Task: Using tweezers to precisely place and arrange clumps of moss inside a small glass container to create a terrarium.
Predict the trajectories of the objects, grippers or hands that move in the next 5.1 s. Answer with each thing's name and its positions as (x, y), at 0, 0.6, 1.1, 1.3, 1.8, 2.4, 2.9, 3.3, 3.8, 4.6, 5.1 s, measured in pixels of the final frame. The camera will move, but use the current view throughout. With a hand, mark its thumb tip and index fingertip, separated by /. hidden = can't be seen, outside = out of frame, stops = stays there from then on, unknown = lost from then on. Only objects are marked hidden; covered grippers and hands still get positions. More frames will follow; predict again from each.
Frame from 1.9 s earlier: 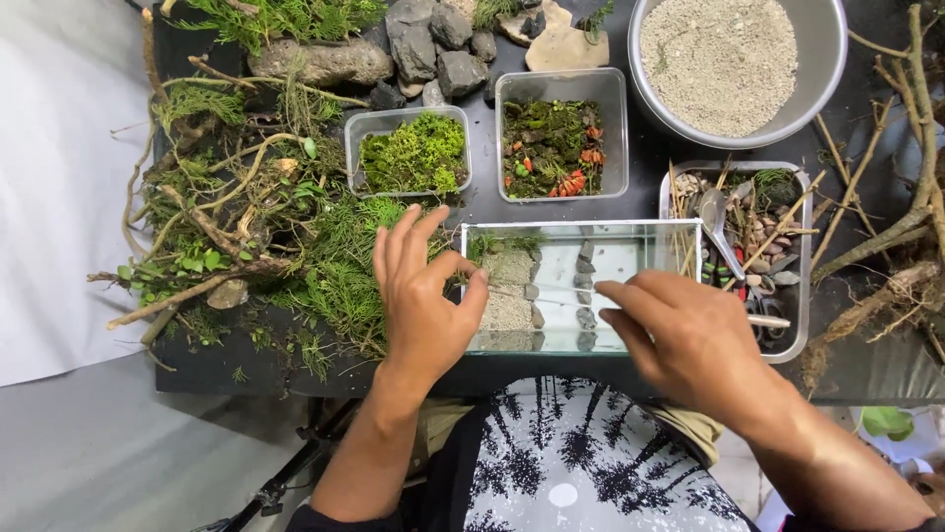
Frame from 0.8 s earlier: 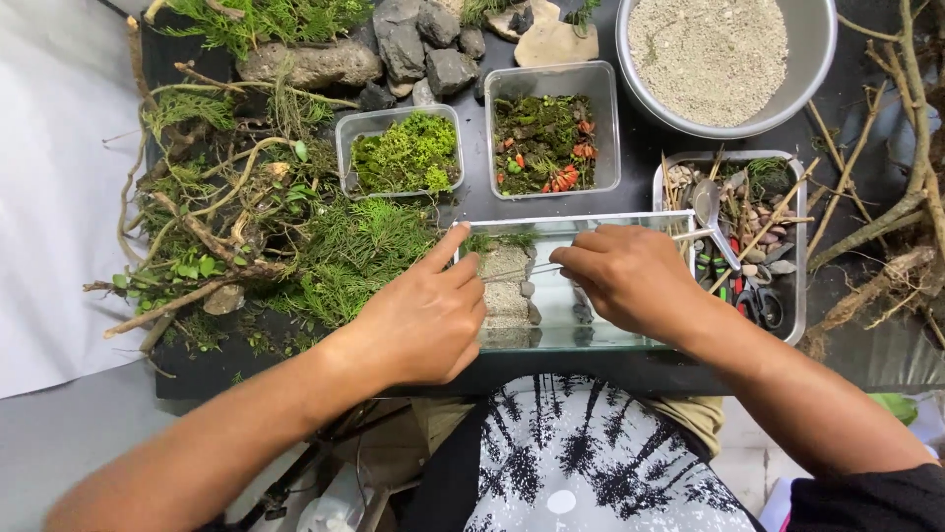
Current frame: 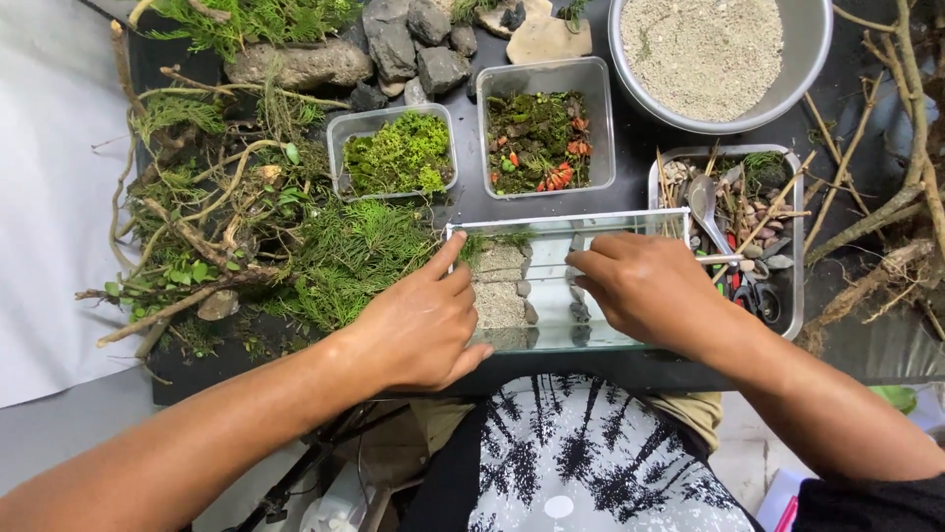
long metal tweezers: (561, 272) (523, 272) (538, 269) (539, 271) (530, 271) (522, 264) (511, 264) (506, 263) (518, 262) (526, 263) (518, 263)
left hand: (492, 348)/(450, 315) (497, 352)/(450, 320) (508, 365)/(446, 325) (507, 364)/(447, 323) (504, 366)/(452, 316) (504, 363)/(454, 313) (509, 355)/(456, 306) (511, 353)/(454, 306) (510, 354)/(451, 304) (510, 355)/(451, 303) (493, 332)/(463, 294)
right hand: (580, 275)/(580, 273) (551, 270)/(550, 280) (567, 269)/(567, 280) (570, 272)/(571, 285) (557, 269)/(560, 283) (549, 259)/(549, 272) (536, 261)/(540, 271) (529, 259)/(533, 271) (545, 261)/(549, 270) (558, 260)/(554, 271) (545, 263)/(549, 274)

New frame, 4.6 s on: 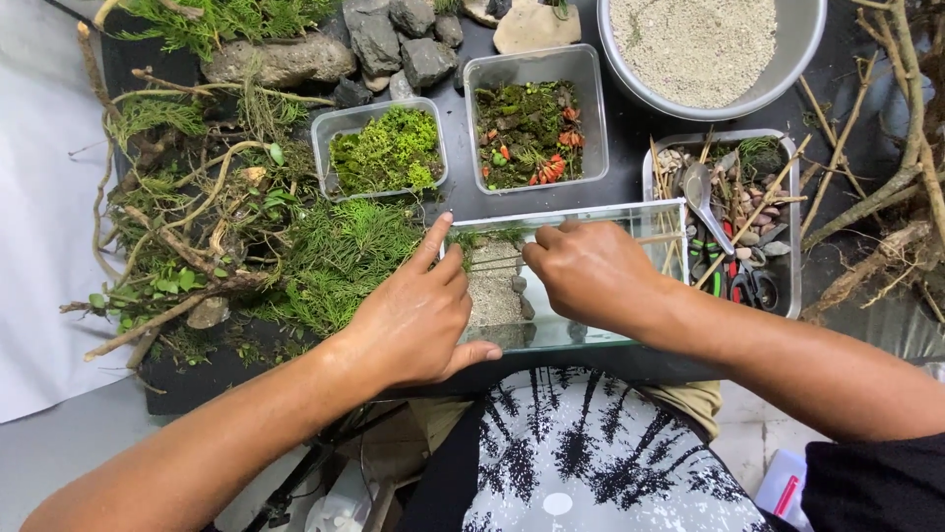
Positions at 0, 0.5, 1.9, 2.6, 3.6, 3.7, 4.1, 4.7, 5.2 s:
long metal tweezers: (520, 260) (512, 260) (524, 261) (514, 264) (521, 260) (523, 264) (517, 266) (592, 270) (593, 278)
left hand: (506, 355)/(444, 303) (488, 333)/(456, 295) (488, 338)/(447, 297) (482, 335)/(454, 293) (468, 316)/(457, 295) (461, 312)/(459, 293) (425, 272)/(443, 247) (337, 266)/(338, 248) (364, 254)/(362, 247)
right hand: (552, 256)/(548, 267) (539, 259)/(543, 270) (560, 262)/(555, 269) (547, 261)/(544, 270) (556, 260)/(557, 271) (557, 265)/(556, 275) (552, 269)/(552, 274) (606, 282)/(602, 264) (605, 293)/(600, 270)

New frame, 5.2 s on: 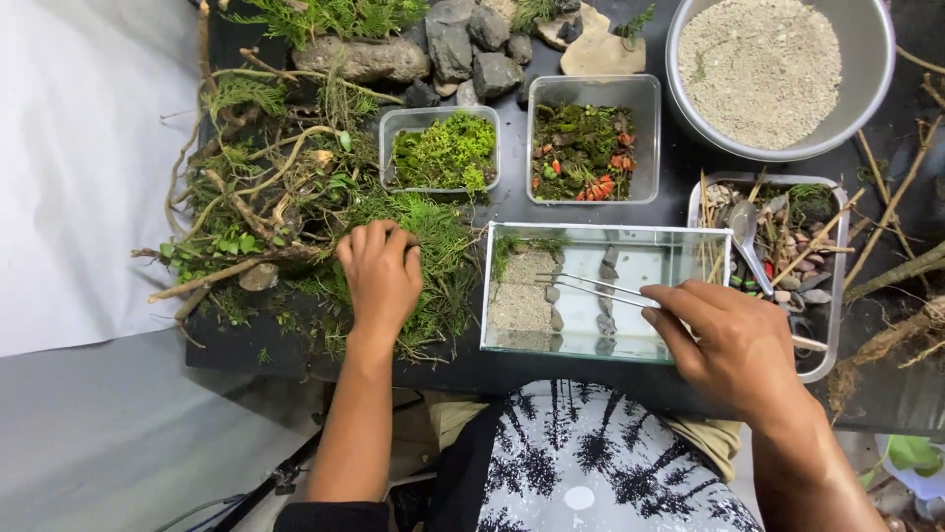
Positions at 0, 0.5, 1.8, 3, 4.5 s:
long metal tweezers: (638, 297) (635, 292) (636, 290) (654, 315) (640, 306)
feathery green moss sprig: hidden (395, 231) (429, 258) (517, 254) (549, 261)
left hand: (415, 246)/(413, 239) (361, 236)/(365, 234) (397, 278)/(396, 272) (473, 268)/(474, 279) (493, 274)/(513, 280)
right hand: (648, 313)/(646, 291) (648, 307)/(649, 287) (647, 305)/(650, 286) (668, 313)/(672, 303) (648, 313)/(646, 300)

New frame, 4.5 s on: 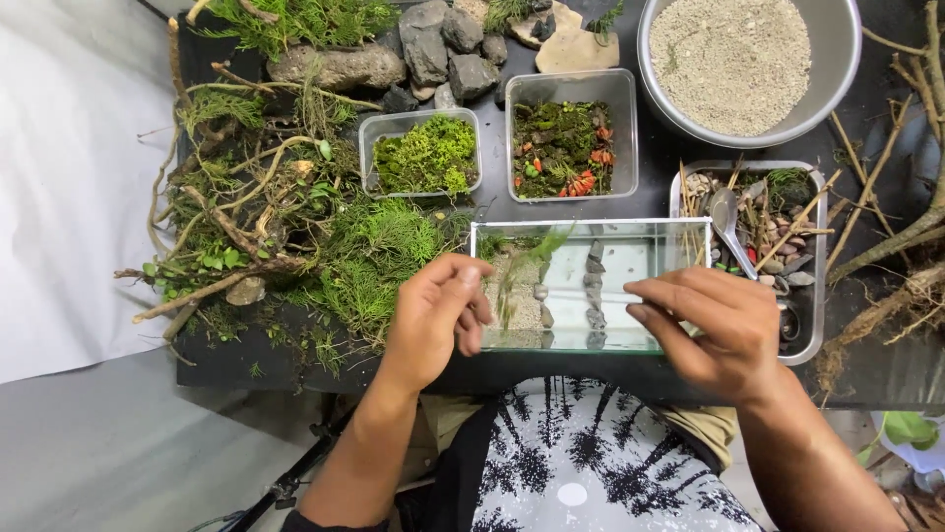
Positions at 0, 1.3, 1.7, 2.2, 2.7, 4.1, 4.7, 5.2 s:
long metal tweezers: (620, 299) (573, 279) (581, 275) (569, 285) (567, 284) (541, 280) stops
feathery green moss sprig: (529, 259) (492, 262) (490, 259) (491, 256) stops
left hand: (474, 275)/(494, 280) (464, 357)/(478, 328) (463, 361)/(480, 325) (470, 368)/(473, 328) (478, 365)/(473, 322) (486, 369)/(468, 329) stops
right hand: (628, 306)/(626, 293) (579, 277)/(576, 277) (581, 280)/(581, 276) (582, 290)/(585, 290) (582, 286)/(590, 289) (571, 273)/(572, 288) (566, 281)/(569, 291) (569, 283)/(570, 294)

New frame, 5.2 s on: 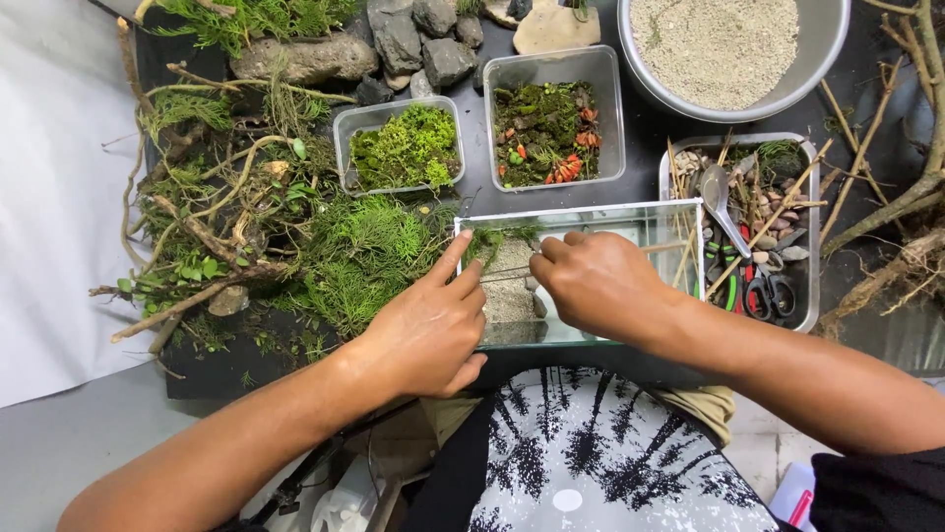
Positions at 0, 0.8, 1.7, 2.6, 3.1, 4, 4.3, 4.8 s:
long metal tweezers: (526, 272) (523, 277) (552, 266) (537, 260) (541, 257) (545, 270) (535, 271) (542, 266)
left hand: (481, 361)/(460, 321) (478, 358)/(461, 319) (480, 365)/(463, 323) (509, 382)/(464, 324) stops
right hand: (556, 269)/(559, 280) (552, 275)/(554, 288) (588, 265)/(587, 282) (563, 263)/(561, 267) (568, 251)/(568, 263) (573, 269)/(577, 284) (563, 269)/(563, 284) (577, 269)/(574, 278)

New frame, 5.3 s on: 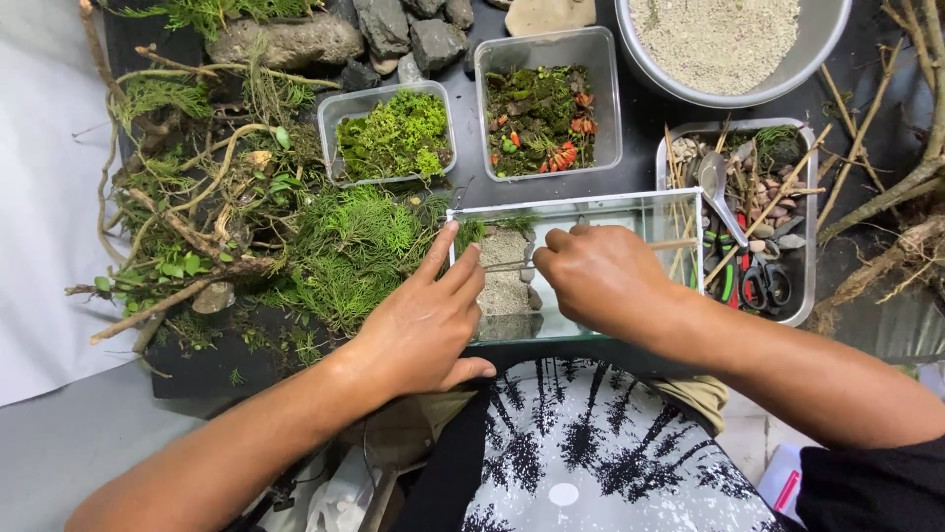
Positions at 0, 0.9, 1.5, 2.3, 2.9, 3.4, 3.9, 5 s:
long metal tweezers: (530, 265) (530, 260) (530, 261) (520, 267) (524, 267) (528, 269) (561, 263) (614, 261)
left hand: (498, 373)/(456, 312) (498, 370)/(456, 311) (495, 367)/(458, 307) (496, 366)/(460, 309) (496, 367)/(458, 313) (496, 367)/(462, 309) (500, 371)/(476, 299) (365, 273)/(358, 250)
right hand: (567, 264)/(566, 277) (562, 260)/(565, 272) (564, 263)/(566, 273) (553, 267)/(552, 280) (559, 266)/(557, 278) (560, 267)/(563, 282) (584, 266)/(590, 276) (626, 272)/(625, 254)

